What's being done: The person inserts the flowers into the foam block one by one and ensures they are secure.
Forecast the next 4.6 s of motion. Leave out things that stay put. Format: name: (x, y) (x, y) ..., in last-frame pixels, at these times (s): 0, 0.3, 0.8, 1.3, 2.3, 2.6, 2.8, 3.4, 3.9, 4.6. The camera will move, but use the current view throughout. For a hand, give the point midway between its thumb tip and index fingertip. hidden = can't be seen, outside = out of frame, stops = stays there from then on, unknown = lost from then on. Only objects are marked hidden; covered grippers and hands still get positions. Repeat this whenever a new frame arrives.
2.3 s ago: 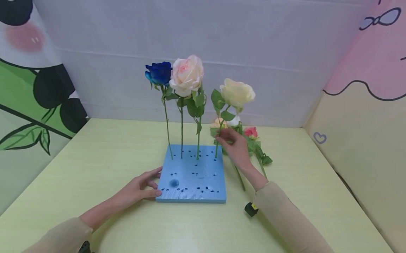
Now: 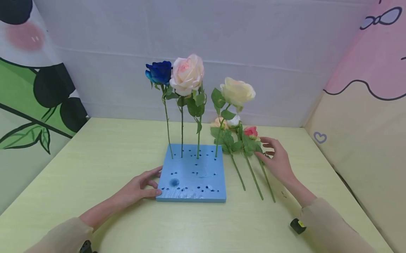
coral pink rose: (256, 149) (256, 149) (256, 149) (256, 149) (259, 150) (261, 143) (262, 135) (277, 97) (284, 68) (252, 77)
right hand: (252, 145) (257, 152) (258, 162) (257, 169) (257, 169) (259, 161) (259, 155) (266, 126) (264, 115) (234, 121)

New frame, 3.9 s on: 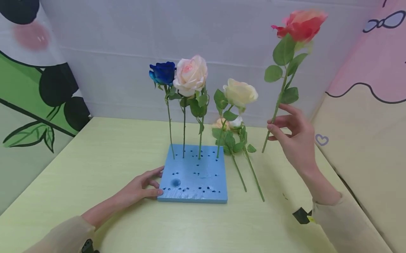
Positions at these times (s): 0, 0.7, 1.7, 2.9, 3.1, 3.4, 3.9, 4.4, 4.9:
coral pink rose: (287, 70) (255, 78) (189, 108) (169, 127) stops
right hand: (266, 116) (237, 122) (183, 143) (166, 156) (166, 155) (167, 156) (166, 158) stops

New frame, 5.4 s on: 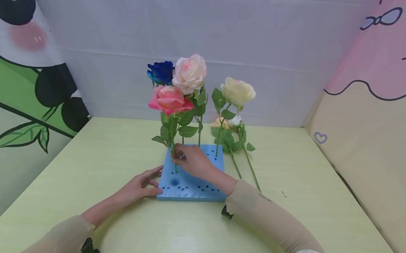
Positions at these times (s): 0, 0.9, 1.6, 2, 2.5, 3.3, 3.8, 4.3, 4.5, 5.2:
right hand: (168, 160) (166, 160) (167, 161) (170, 158) (190, 159) (225, 158) (238, 156) (243, 160) stops

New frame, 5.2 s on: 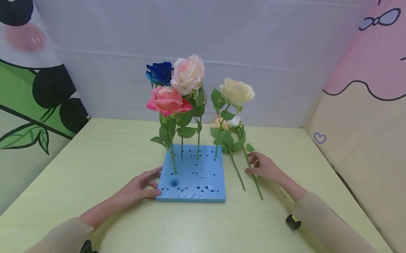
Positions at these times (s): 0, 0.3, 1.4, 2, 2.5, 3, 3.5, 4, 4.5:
white rose: (244, 148) (244, 147) (246, 143) (254, 126) (266, 102) (277, 79) (276, 71) (243, 88) (226, 98)
right hand: (241, 162) (241, 161) (242, 156) (248, 142) (256, 128) (261, 119) (253, 122) (229, 133) (214, 140)

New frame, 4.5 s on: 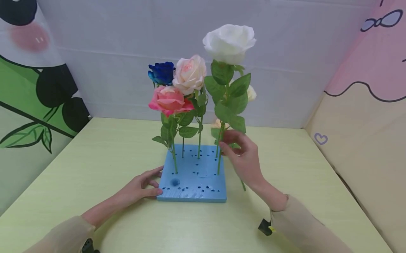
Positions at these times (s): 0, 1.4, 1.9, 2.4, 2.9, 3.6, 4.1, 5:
white rose: (227, 98) (208, 116) (210, 116) (209, 119) stops
right hand: (215, 140) (196, 146) (196, 146) (197, 150) stops

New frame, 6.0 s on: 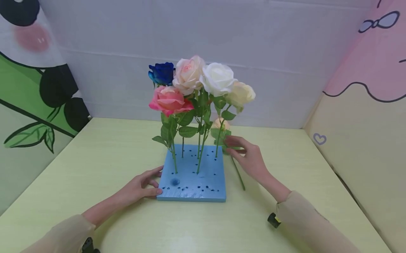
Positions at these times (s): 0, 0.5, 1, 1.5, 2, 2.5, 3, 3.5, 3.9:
peach rose: (225, 142) (225, 142) (225, 142) (225, 142) (229, 145) (230, 144) (232, 146) (238, 139) (247, 131)
right hand: (221, 143) (228, 145) (227, 149) (226, 153) (225, 157) (226, 156) (229, 157) (235, 150) (242, 142)

